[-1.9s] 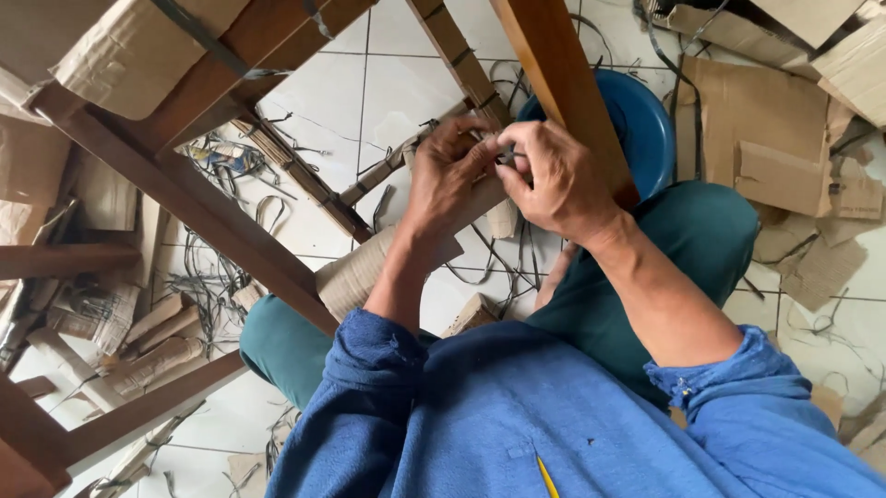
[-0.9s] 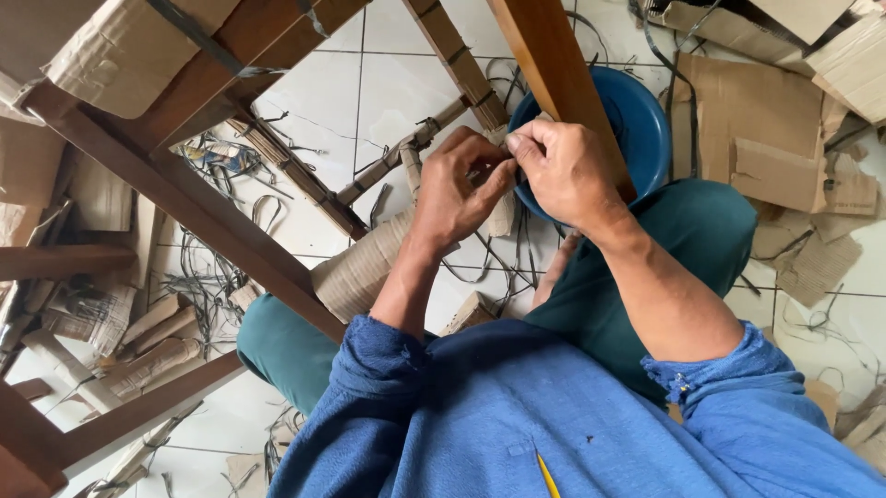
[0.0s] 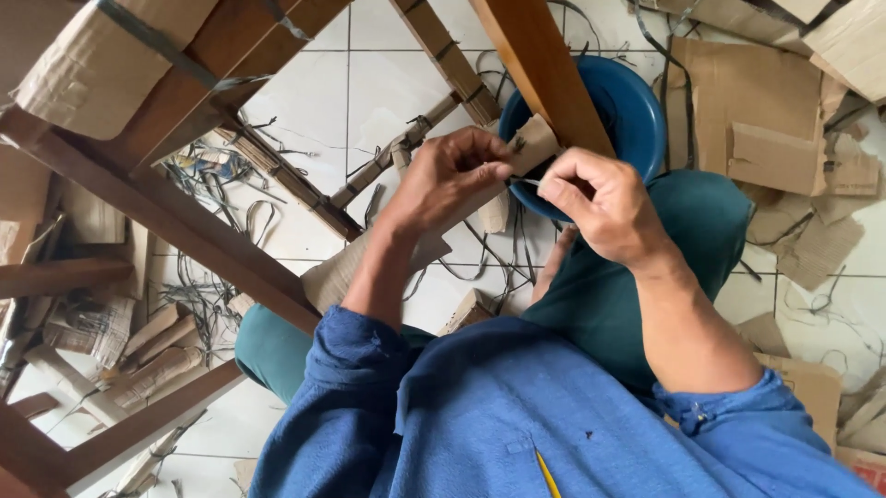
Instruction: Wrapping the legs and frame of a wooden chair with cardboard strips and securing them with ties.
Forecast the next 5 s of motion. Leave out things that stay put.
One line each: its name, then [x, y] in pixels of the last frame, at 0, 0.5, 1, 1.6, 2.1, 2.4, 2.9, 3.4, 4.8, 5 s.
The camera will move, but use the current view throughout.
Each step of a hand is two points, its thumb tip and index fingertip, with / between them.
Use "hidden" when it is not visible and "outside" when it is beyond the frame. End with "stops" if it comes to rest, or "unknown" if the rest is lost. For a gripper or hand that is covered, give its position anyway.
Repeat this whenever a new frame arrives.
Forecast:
dark plastic tie: [521, 178] [496, 152] [495, 151] [503, 155] [498, 156] [501, 156] [504, 167] [501, 161] [506, 167] [510, 168]
left hand: [508, 170]/[506, 163] [500, 158]/[499, 161] [489, 148]/[491, 157] [496, 148]/[497, 146] [490, 174]/[473, 121] [484, 168]/[473, 127] [489, 165]/[497, 166] [481, 168]/[489, 166] [471, 179]/[471, 182] [468, 179]/[467, 184]
right hand: [535, 177]/[537, 195] [500, 156]/[492, 138] [497, 149]/[497, 145] [512, 145]/[502, 141] [504, 155]/[502, 153] [510, 152]/[509, 161] [507, 155]/[505, 161] [508, 149]/[510, 157] [518, 144]/[533, 159] [544, 146]/[551, 163]

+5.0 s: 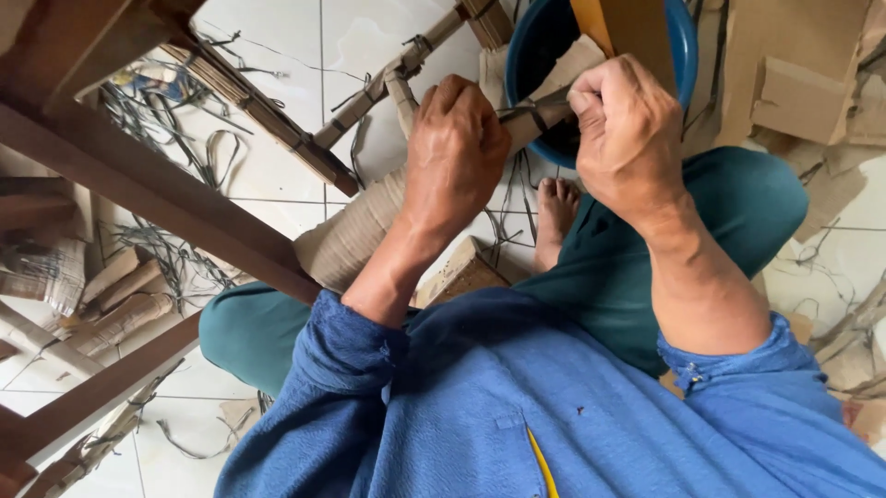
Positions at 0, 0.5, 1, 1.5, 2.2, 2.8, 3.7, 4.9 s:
dark plastic tie: hidden hidden hidden hidden [565, 177] [474, 245] [413, 199] [500, 222]
creased cardboard strip: [381, 214] [457, 164] stops
left hand: [481, 122]/[481, 129] [453, 221]/[413, 159] [369, 250]/[358, 224] [358, 240]/[353, 241] [372, 242]/[363, 226] [467, 264]/[459, 239] [250, 202]/[283, 197] [496, 223]/[496, 213]
right hand: [585, 85]/[588, 108] [776, 37]/[740, 35] [615, 107]/[614, 113] [583, 116]/[567, 95] [569, 123]/[559, 130] [494, 238]/[490, 239] [549, 188]/[540, 211] [517, 228]/[515, 227]

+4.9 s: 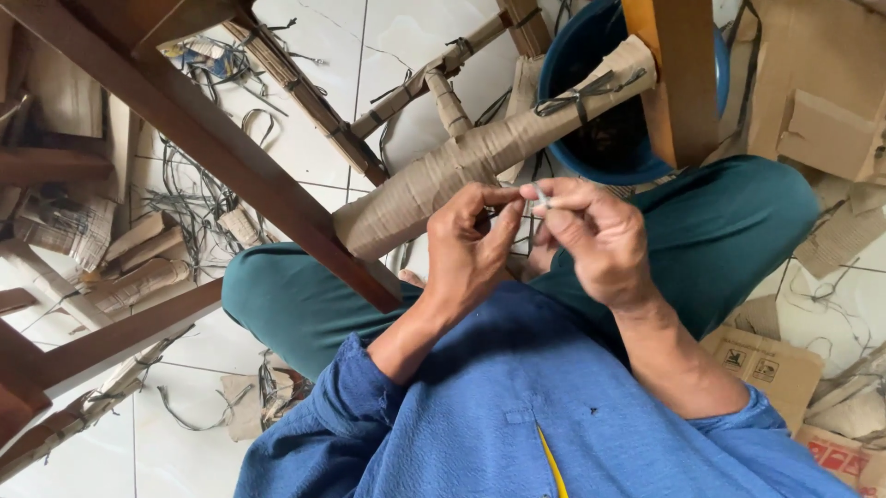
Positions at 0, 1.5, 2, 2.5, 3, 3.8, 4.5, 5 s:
dark plastic tie: [526, 203] [520, 210] [523, 202] [520, 203] [530, 199] [538, 205] [519, 229] [475, 223]
left hand: [522, 205]/[522, 195] [527, 216]/[503, 209] [530, 214]/[499, 197] [532, 213]/[505, 198] [523, 210]/[523, 204] [527, 211]/[531, 206] [504, 239]/[509, 247] [491, 240]/[492, 240]
right hand: [542, 210]/[541, 209] [532, 215]/[526, 201] [529, 197]/[521, 196] [534, 206]/[530, 200] [539, 188]/[537, 194] [547, 184]/[543, 192] [533, 218]/[536, 224] [502, 221]/[475, 221]

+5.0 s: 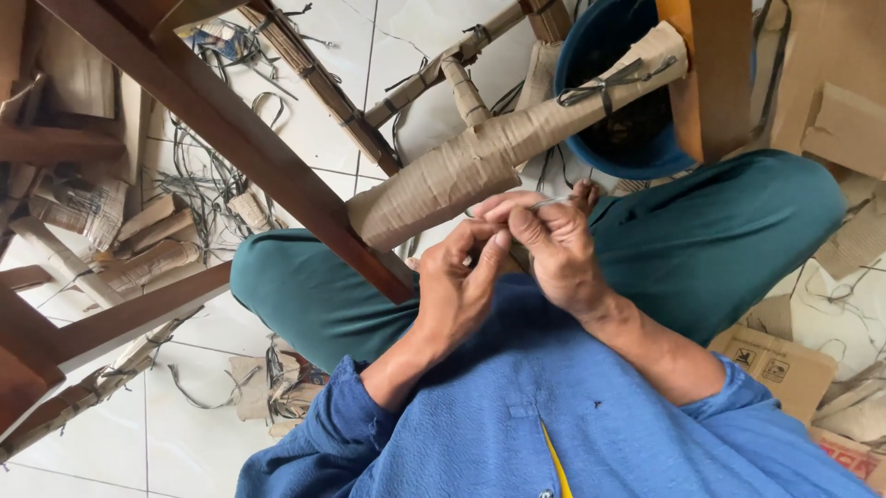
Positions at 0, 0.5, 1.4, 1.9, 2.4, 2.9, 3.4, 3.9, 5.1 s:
dark plastic tie: [491, 216] [488, 200] [467, 197] [461, 196] [449, 201] [454, 188] [445, 192] [459, 164] [440, 178]
creased cardboard strip: [501, 144] [505, 146] [505, 147] [502, 148] [496, 154] [485, 152] [522, 156] stops
left hand: [507, 233]/[508, 233] [454, 206]/[437, 174] [453, 173]/[456, 166] [453, 178]/[458, 158] [451, 167]/[456, 194] [441, 173]/[445, 156] [444, 180]/[449, 174] [454, 172]/[452, 157] [441, 192]/[432, 178]
right hand: [520, 214]/[491, 213] [491, 194]/[483, 205] [489, 213]/[479, 227] [482, 211]/[470, 228] [412, 150]/[415, 152] [427, 202]/[434, 191] [426, 164]/[387, 163] [454, 177]/[450, 152] [441, 167]/[450, 183]

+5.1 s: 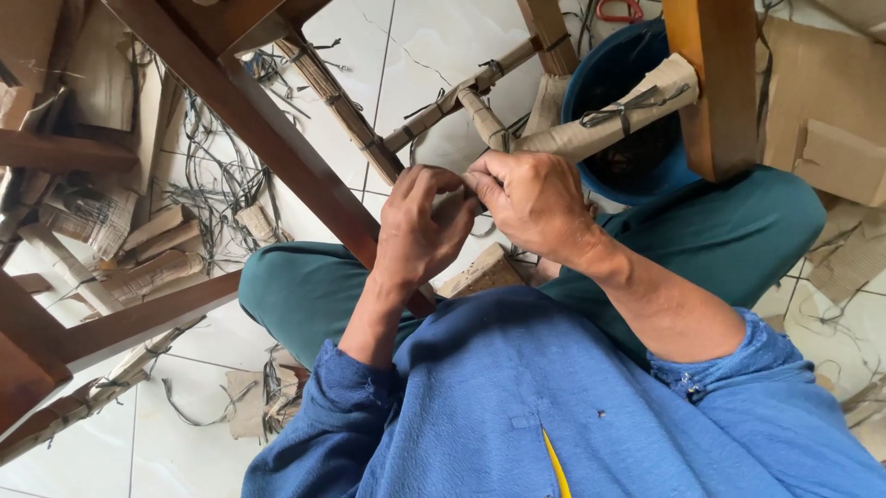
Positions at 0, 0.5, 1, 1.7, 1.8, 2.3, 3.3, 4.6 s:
dark plastic tie: [468, 185] [486, 206] [510, 215] [504, 198] stops
left hand: [467, 199]/[460, 185] [460, 196]/[457, 203] [495, 201]/[494, 206] [507, 212]/[505, 212] [507, 212]/[503, 214] [508, 203]/[497, 190] [500, 216]/[480, 166] [505, 213]/[506, 208]
right hand: [470, 174]/[477, 190] [508, 205]/[518, 219] [526, 222]/[529, 232] [530, 190]/[516, 174] [520, 196]/[509, 186] [505, 216]/[504, 199] [508, 199]/[508, 192] [511, 199]/[515, 207]

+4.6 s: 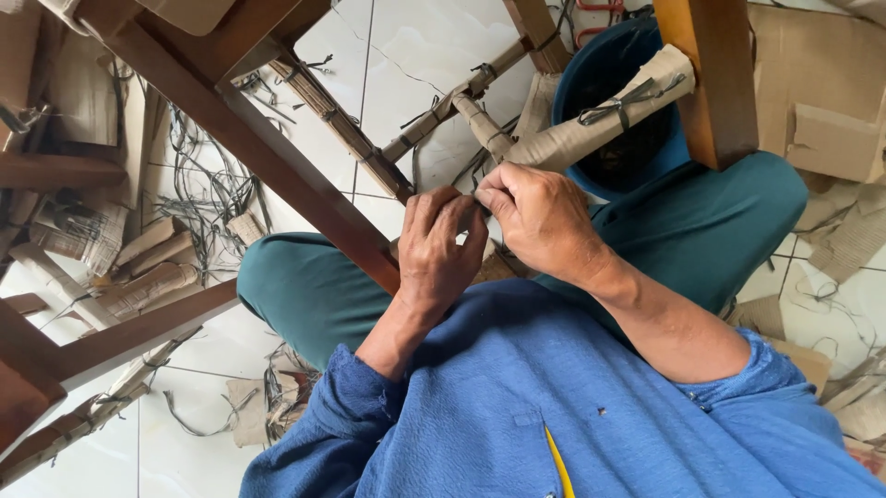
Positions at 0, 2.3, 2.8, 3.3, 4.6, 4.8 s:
wooden chair: [260, 152] [260, 152] [260, 152] [260, 152] [211, 100] [161, 73]
dark plastic tie: [475, 194] [495, 173] stops
left hand: [475, 204]/[474, 199] [457, 205]/[458, 190] [458, 203]/[458, 188] [337, 215]/[270, 213] [287, 141]/[271, 128] [247, 123]/[242, 113]

